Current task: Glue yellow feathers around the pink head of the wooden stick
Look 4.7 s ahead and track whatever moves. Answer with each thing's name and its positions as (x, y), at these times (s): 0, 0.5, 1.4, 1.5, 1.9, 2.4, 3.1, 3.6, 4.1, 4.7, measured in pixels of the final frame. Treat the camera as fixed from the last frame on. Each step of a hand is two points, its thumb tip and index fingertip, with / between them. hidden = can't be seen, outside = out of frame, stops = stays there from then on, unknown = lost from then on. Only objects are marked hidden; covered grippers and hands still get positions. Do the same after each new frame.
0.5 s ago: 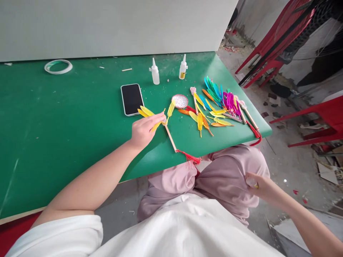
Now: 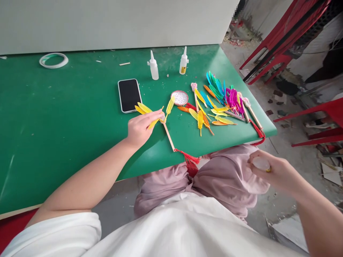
yellow feather: (154, 123) (157, 126) (155, 123) (154, 121) (158, 124) (165, 132) (168, 141) (167, 140) stops
white glue bottle with yellow label: (262, 165) (233, 168) (248, 142) (248, 128) (208, 105) (200, 82) (182, 96) (181, 96) stops
left hand: (158, 120)/(164, 116) (160, 122)/(167, 119) (158, 120)/(163, 115) (158, 120)/(161, 114) (160, 121)/(164, 119) (163, 128)/(170, 124) (169, 137)/(174, 133) (169, 135)/(174, 132) (167, 134)/(171, 130) (168, 135)/(171, 131)
right hand: (247, 167)/(248, 165) (229, 170)/(226, 169) (231, 147)/(231, 137) (230, 133)/(234, 120) (199, 108)/(197, 96) (191, 74)/(187, 78) (188, 80)/(179, 95) (185, 81)/(179, 96) (186, 81)/(180, 97) (184, 83)/(178, 99)

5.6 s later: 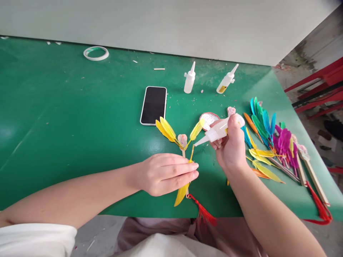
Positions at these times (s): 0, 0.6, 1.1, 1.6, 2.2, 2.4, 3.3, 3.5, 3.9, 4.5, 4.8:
yellow feather: (183, 190) (183, 190) (183, 190) (183, 190) (183, 189) (183, 189) (183, 189) (183, 189) (183, 189) (186, 103) (193, 116)
white glue bottle with yellow label: (219, 131) (220, 130) (221, 130) (225, 127) (221, 132) (223, 133) (223, 132) (222, 133) (218, 133) (261, 125) (267, 117)
left hand: (187, 179)/(196, 177) (188, 179)/(196, 176) (188, 179)/(196, 176) (188, 179)/(196, 177) (187, 178)/(196, 176) (186, 179)/(196, 177) (186, 179)/(195, 177) (187, 179)/(196, 177) (186, 178)/(197, 176) (194, 107)/(190, 107) (198, 118)/(194, 116)
right hand: (234, 114)/(220, 129) (234, 116)/(217, 128) (234, 117)/(217, 127) (238, 114)/(221, 126) (230, 119)/(213, 129) (233, 121)/(214, 132) (231, 123)/(214, 130) (232, 120)/(212, 131) (224, 120)/(209, 131) (257, 131)/(261, 116) (251, 122)/(261, 114)

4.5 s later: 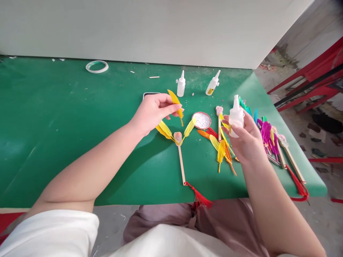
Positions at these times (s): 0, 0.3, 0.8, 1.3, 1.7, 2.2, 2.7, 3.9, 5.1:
yellow feather: (176, 104) (185, 115) (183, 121) (183, 122) (183, 122) (183, 126) (184, 127) stops
white glue bottle with yellow label: (236, 118) (242, 111) (224, 117) (221, 119) stops
left hand: (182, 107)/(180, 107) (189, 117)/(186, 115) (185, 122)/(185, 116) (186, 123)/(187, 110) (186, 124)/(186, 113) (186, 127)/(187, 119) (186, 127)/(187, 120) (186, 130)/(189, 117) (186, 129)/(189, 116)
right hand: (234, 123)/(237, 110) (231, 116)/(240, 110) (215, 123)/(223, 108) (228, 127)/(243, 111) (178, 167)/(174, 160) (178, 169)/(173, 163) (178, 169)/(173, 163) (176, 168)/(172, 154) (175, 167)/(178, 148)

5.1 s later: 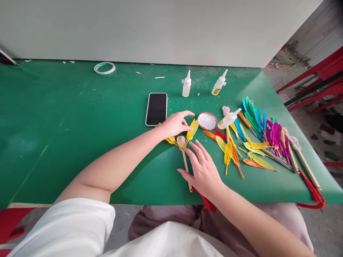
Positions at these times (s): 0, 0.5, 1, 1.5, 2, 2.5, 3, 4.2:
yellow feather: (191, 129) (191, 129) (191, 129) (191, 129) (191, 129) (191, 128) (192, 129) (216, 139)
left hand: (192, 130)/(195, 117) (193, 129)/(196, 117) (193, 130)/(197, 117) (193, 129)/(197, 117) (192, 128)/(196, 116) (191, 128)/(195, 116) (187, 130)/(182, 136) (196, 150)/(194, 150)
right hand: (181, 168)/(184, 149) (180, 169)/(183, 147) (184, 157)/(184, 143) (184, 156)/(184, 144) (184, 156)/(183, 145) (183, 156)/(183, 144) (185, 157)/(193, 159) (209, 141)/(207, 142)

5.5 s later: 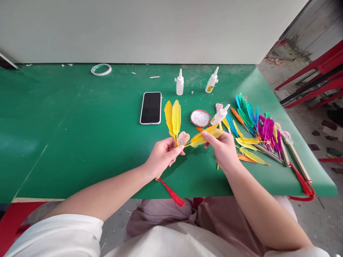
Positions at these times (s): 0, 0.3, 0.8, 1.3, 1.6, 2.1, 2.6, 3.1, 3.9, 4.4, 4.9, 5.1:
wooden stick with pink head, yellow feathers and red tassel: (178, 148) (178, 148) (176, 146) (181, 150) (180, 151) (179, 150) (178, 152) (179, 152) (183, 160) (184, 160) (187, 150) (179, 147)
yellow feather: (205, 134) (205, 134) (202, 131) (207, 132) (205, 133) (206, 132) (204, 133) (205, 132) (199, 132) (198, 131) (204, 123) (193, 118)
left hand: (184, 146)/(183, 148) (184, 146)/(182, 149) (183, 144)/(183, 146) (187, 149)/(189, 147) (186, 149)/(187, 151) (185, 148)/(188, 147) (186, 148)/(188, 149) (186, 148)/(188, 149) (162, 105)/(148, 85) (163, 101)/(152, 85) (166, 126)/(174, 136) (183, 142)/(181, 147)
right hand: (203, 132)/(202, 136) (203, 132)/(204, 138) (199, 137)/(197, 134) (189, 144)/(187, 142) (187, 146)/(185, 147) (191, 143)/(191, 142) (191, 144)/(191, 145) (191, 143)/(191, 144) (190, 144)/(190, 146) (190, 143)/(189, 145) (195, 134)/(194, 137) (186, 129)/(186, 133)

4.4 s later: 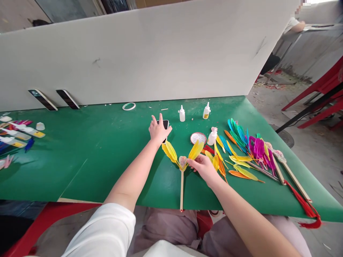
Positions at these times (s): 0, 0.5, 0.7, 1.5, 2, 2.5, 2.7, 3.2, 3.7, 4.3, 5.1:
wooden stick with pink head, yellow feathers and red tassel: (182, 172) (185, 164) (179, 161) (182, 153) (189, 147) (187, 149) (184, 151) (181, 153) stops
yellow feather: (194, 149) (198, 142) (189, 139) (190, 132) (200, 128) (196, 129) (189, 129) (178, 131) stops
left hand: (170, 126)/(162, 116) (169, 145)/(177, 153) (182, 157)/(182, 162) (153, 135)/(162, 139) (157, 127)/(163, 129) (153, 124)/(160, 122) (163, 118)/(165, 111) (180, 136)/(182, 118) (180, 139)/(184, 121) stops
right hand: (186, 158)/(187, 160) (190, 150)/(191, 154) (183, 147)/(185, 150) (181, 145)/(182, 149) (190, 140)/(189, 143) (187, 141)/(187, 145) (182, 144)/(184, 150) (178, 149)/(178, 153) stops

